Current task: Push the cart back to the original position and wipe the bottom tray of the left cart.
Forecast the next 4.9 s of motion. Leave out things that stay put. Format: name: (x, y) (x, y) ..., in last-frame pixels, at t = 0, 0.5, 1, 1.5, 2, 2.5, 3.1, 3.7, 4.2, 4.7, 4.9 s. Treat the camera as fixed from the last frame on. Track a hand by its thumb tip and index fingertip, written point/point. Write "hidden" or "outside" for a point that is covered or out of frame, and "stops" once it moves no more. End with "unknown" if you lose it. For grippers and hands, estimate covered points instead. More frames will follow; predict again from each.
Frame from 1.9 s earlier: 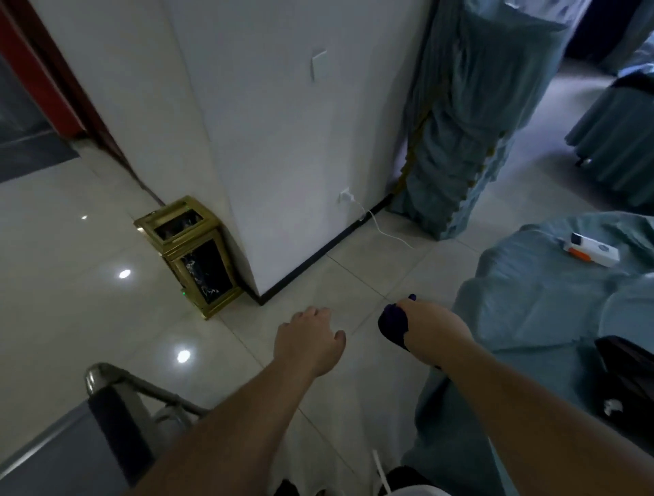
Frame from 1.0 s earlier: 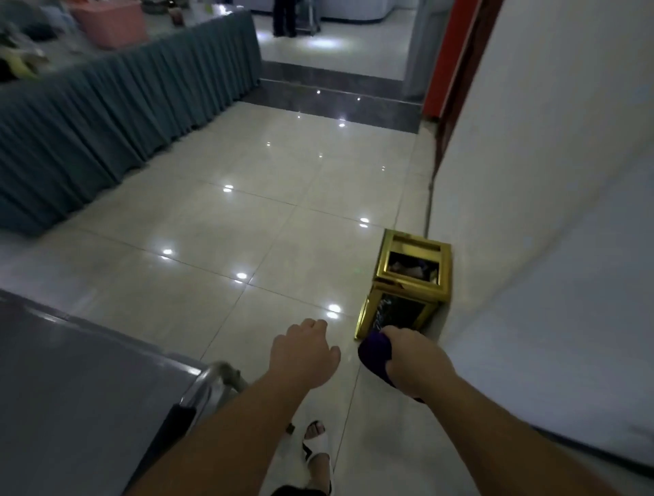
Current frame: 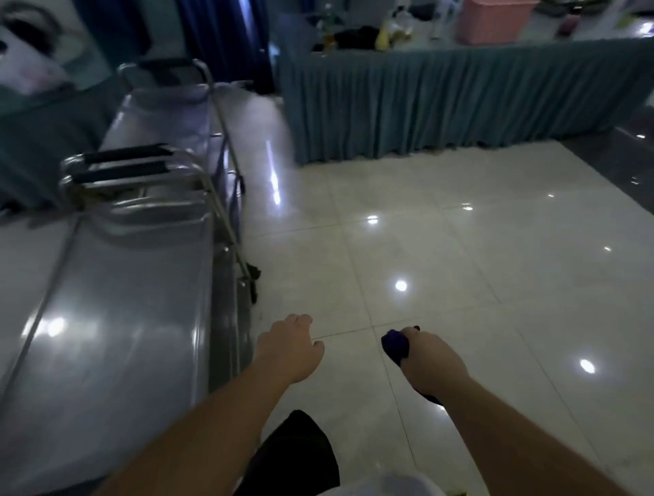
purple cleaning cloth: (395, 346) (316, 263) (260, 252) (278, 297) (284, 347) (265, 351) (251, 389) (234, 444) (242, 466) (218, 431) (235, 465)
left hand: (321, 335)/(309, 313) (274, 260)/(264, 252) (243, 272)/(225, 279) (285, 340)/(270, 355) (300, 380)/(291, 394) (278, 380)/(267, 389) (257, 410)/(248, 417) (269, 449)/(271, 455) (254, 461)/(246, 470) (248, 466)/(255, 464) (248, 464)/(254, 464)
right hand: (414, 358)/(408, 353) (325, 262)/(324, 261) (272, 246)/(266, 250) (284, 286)/(279, 294) (289, 333)/(286, 340) (269, 340)/(269, 344) (249, 386)/(251, 387) (234, 440)/(221, 447) (250, 469)/(245, 477) (228, 445)/(216, 440) (249, 466)/(233, 476)

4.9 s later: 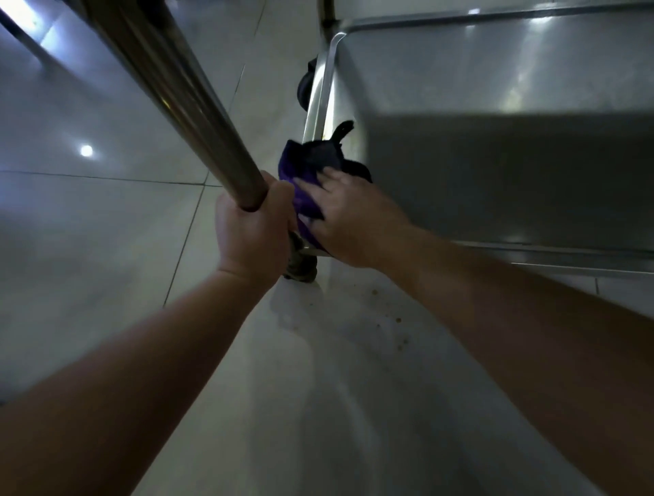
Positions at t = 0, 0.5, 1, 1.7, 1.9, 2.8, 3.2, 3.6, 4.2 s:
purple cleaning cloth: (319, 179) (369, 108) (366, 93) (330, 90) (325, 102) (396, 222) (470, 228) (600, 233) outside
left hand: (290, 192)/(284, 208) (286, 201)/(273, 216) (284, 202)/(282, 215) (285, 208)/(279, 220) (287, 208)/(282, 221) (284, 205)/(264, 205) (363, 315)/(351, 299) (535, 288)/(533, 269) outside
right hand: (305, 212)/(300, 176) (343, 125)/(354, 106) (346, 105)/(354, 85) (310, 99)/(317, 73) (306, 118)/(309, 95) (409, 277)/(394, 231) (481, 274)/(463, 232) (614, 289)/(587, 242) outside

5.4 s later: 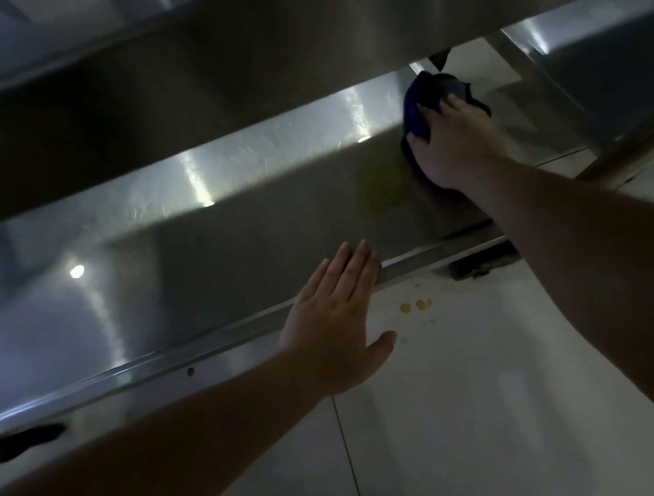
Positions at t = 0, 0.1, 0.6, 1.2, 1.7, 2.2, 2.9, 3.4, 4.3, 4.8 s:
purple cleaning cloth: (434, 112) (406, 132) (438, 109) (439, 160) (360, 189) (220, 236) (248, 171) (325, 190) (277, 218) (119, 300)
left hand: (398, 326)/(372, 248) (397, 325)/(372, 248) (397, 329)/(373, 248) (397, 334)/(374, 248) (339, 334)/(319, 271) (232, 386)/(186, 321) (237, 391)/(200, 319) (232, 396)/(194, 320) (31, 367)/outside (9, 374)/outside
right hand: (412, 132)/(426, 114) (388, 161)/(398, 142) (421, 123)/(433, 101) (418, 180)/(425, 149) (347, 206)/(355, 181) (198, 278)/(208, 236) (225, 206)/(242, 188) (303, 208)/(316, 185) (236, 235)/(269, 207) (132, 334)/(129, 299)

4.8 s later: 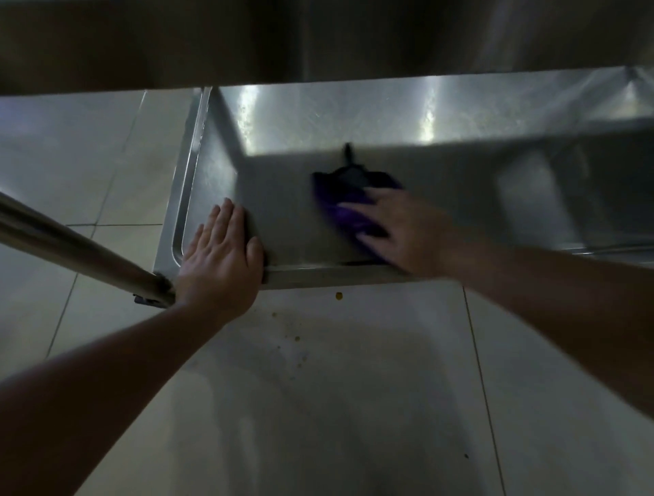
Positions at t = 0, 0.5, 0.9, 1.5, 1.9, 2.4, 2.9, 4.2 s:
purple cleaning cloth: (354, 202) (337, 134) (425, 158) (263, 194) (348, 239) (441, 240) (611, 387) hidden
left hand: (254, 234)/(235, 199) (258, 235)/(235, 201) (261, 237)/(234, 199) (262, 234)/(224, 194) (259, 234)/(239, 198) (385, 244)/(371, 202) (557, 353)/(491, 295) unknown
right hand: (363, 237)/(353, 206) (316, 159)/(325, 151) (418, 170)/(414, 153) (256, 220)/(247, 191) (352, 293)/(337, 237) (457, 287)/(432, 243) outside/(612, 390) unknown

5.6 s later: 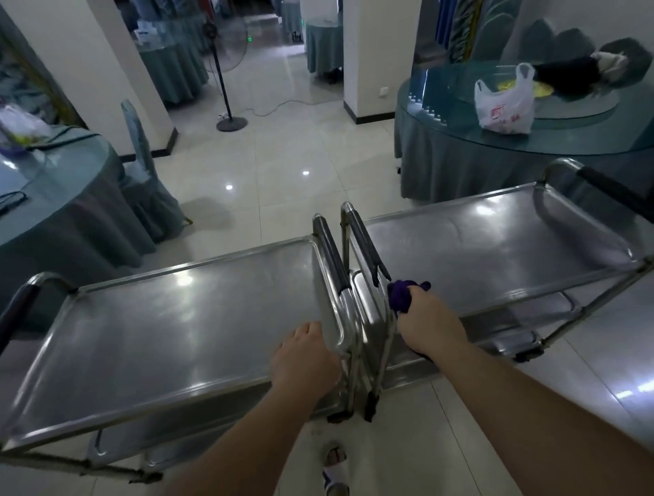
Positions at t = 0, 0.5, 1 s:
purple cleaning cloth: (403, 297) (357, 273) (342, 286)
left hand: (331, 347)/(318, 318) (294, 304)/(296, 287) (300, 301)/(298, 283)
right hand: (403, 314)/(405, 302) (342, 289)/(363, 269) (325, 302)/(354, 271)

